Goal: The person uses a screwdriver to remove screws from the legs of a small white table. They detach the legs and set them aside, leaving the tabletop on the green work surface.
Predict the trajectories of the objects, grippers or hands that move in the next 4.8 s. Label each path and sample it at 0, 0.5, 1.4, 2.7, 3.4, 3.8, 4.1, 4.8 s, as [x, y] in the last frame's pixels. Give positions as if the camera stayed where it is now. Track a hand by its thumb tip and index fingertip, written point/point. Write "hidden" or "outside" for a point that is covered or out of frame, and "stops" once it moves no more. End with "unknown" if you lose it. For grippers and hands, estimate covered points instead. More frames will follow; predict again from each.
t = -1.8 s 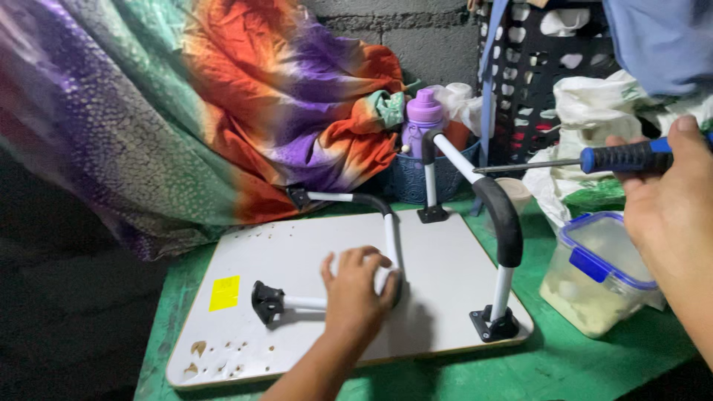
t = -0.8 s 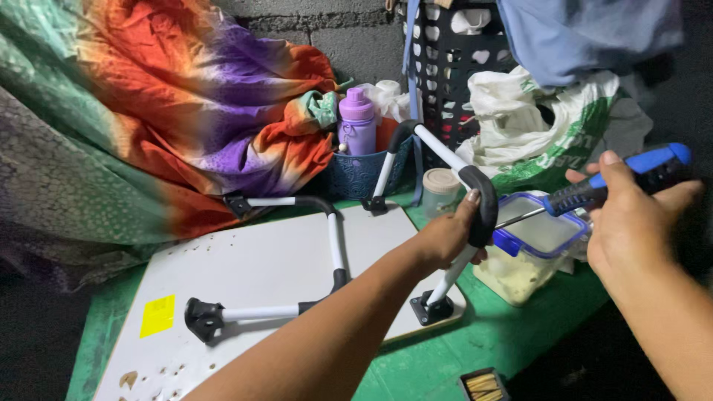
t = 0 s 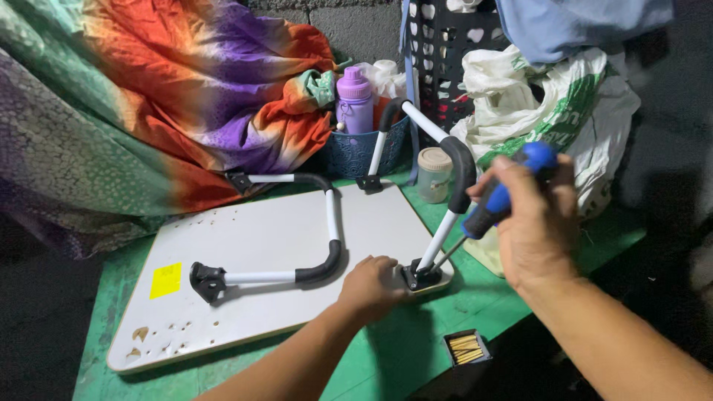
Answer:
blue and black screwdriver: [492, 208] [441, 222] [432, 228] [420, 225] [421, 220] [418, 220] [418, 214] [415, 221]
small white tabletop: [273, 267] [273, 267] [273, 267] [273, 267] [273, 267] [265, 285] [262, 284] [257, 284]
left hand: [403, 294]/[391, 266] [404, 305]/[393, 266] [406, 307]/[395, 268] [428, 262]/[419, 237] [432, 259]/[426, 247] [395, 324]/[377, 268] [382, 318]/[372, 271] [373, 312]/[368, 276]
right hand: [501, 161]/[523, 154] [432, 189]/[451, 179] [407, 191]/[461, 181] [407, 217]/[409, 204] [424, 134]/[416, 184] [415, 138]/[412, 191] [417, 116]/[418, 186] [425, 143]/[418, 155]

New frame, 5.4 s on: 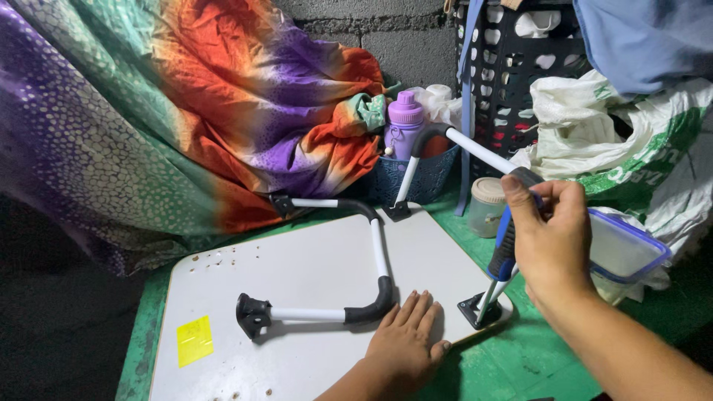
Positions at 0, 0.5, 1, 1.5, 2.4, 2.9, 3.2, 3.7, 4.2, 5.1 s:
right hand: [506, 181]/[530, 192] [523, 145]/[503, 202] [491, 179]/[526, 190] [508, 165]/[471, 188] [513, 148]/[487, 195] [516, 185]/[553, 199] [511, 183]/[504, 189] [520, 157]/[490, 199] [537, 169]/[529, 189] [507, 201]/[513, 207]

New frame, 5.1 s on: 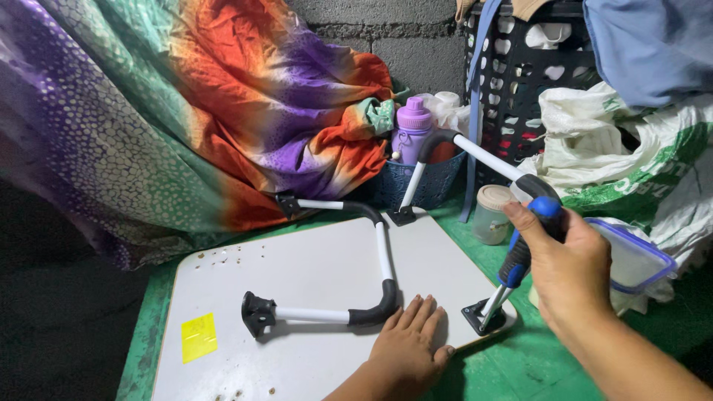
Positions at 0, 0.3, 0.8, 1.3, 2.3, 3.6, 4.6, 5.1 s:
blue and black screwdriver: [517, 262] [496, 262] [508, 257] [502, 252] [505, 255] [505, 256] [504, 248] [497, 248]
right hand: [513, 208]/[520, 215] [502, 227]/[469, 215] [497, 210]/[520, 199] [496, 229]/[501, 213] [509, 231]/[506, 204] [492, 208]/[521, 194] [523, 202]/[511, 184] [494, 217]/[496, 199]

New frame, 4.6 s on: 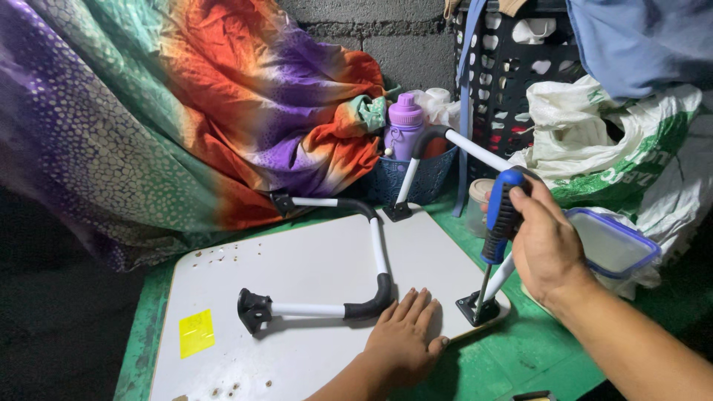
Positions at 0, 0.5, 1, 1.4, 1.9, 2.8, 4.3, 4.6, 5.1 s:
blue and black screwdriver: [497, 236] [490, 237] [491, 233] [506, 238] [502, 237] [498, 240] [504, 213] [496, 204] [471, 199]
small metal screw: hidden hidden hidden hidden hidden hidden [461, 301] [445, 296] [409, 284]
right hand: [514, 190]/[503, 174] [486, 206]/[488, 189] [478, 216]/[516, 185] [499, 213]/[513, 172] [506, 199]/[516, 172] [495, 209]/[510, 178] [509, 173]/[522, 163] [504, 163]/[513, 151] [485, 157]/[493, 153]

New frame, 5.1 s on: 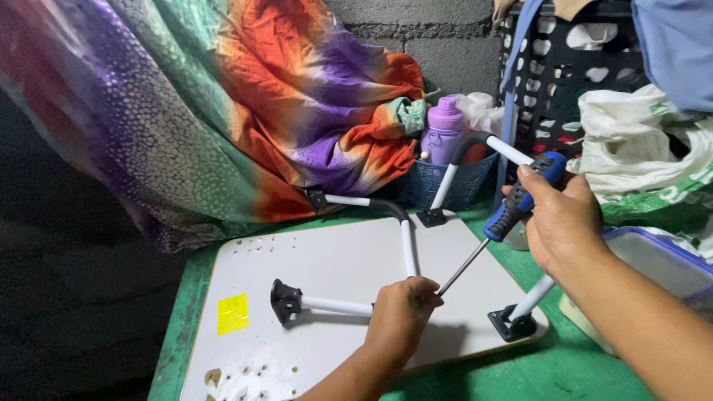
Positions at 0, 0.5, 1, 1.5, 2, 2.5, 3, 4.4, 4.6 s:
blue and black screwdriver: [507, 215] [490, 203] [501, 189] [460, 202] [419, 212] [425, 215] [496, 205] [533, 245] [526, 241]
small metal screw: [436, 296] [423, 282] [417, 293] hidden hidden hidden hidden hidden hidden
left hand: [438, 302]/[437, 290] [426, 286]/[428, 288] [417, 298]/[417, 299] [339, 261]/[337, 254] [191, 325]/[185, 316] [179, 315]/[180, 316] [283, 251]/[282, 254] [463, 376]/[457, 325] [461, 375]/[457, 326]
right hand: [525, 172]/[533, 168] [502, 160]/[498, 162] [508, 167]/[508, 164] [468, 180]/[471, 178] [422, 192]/[424, 192] [429, 197]/[434, 194] [497, 180]/[497, 172] [592, 174]/[535, 216] [561, 171]/[521, 225]

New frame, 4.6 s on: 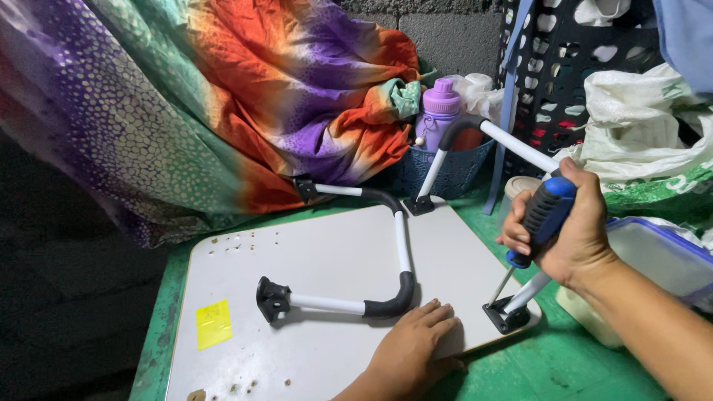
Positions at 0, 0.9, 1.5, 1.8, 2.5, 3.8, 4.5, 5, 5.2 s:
blue and black screwdriver: [531, 234] [522, 242] [531, 243] [516, 252] [513, 235] [524, 242] [514, 234] [508, 238] [514, 235]
right hand: [571, 159]/[526, 217] [533, 153]/[516, 172] [551, 167]/[550, 184] [521, 163]/[494, 217] [548, 165]/[524, 188] [527, 171]/[543, 183] [503, 183]/[518, 174] [505, 187]/[512, 178] [502, 190]/[515, 179]

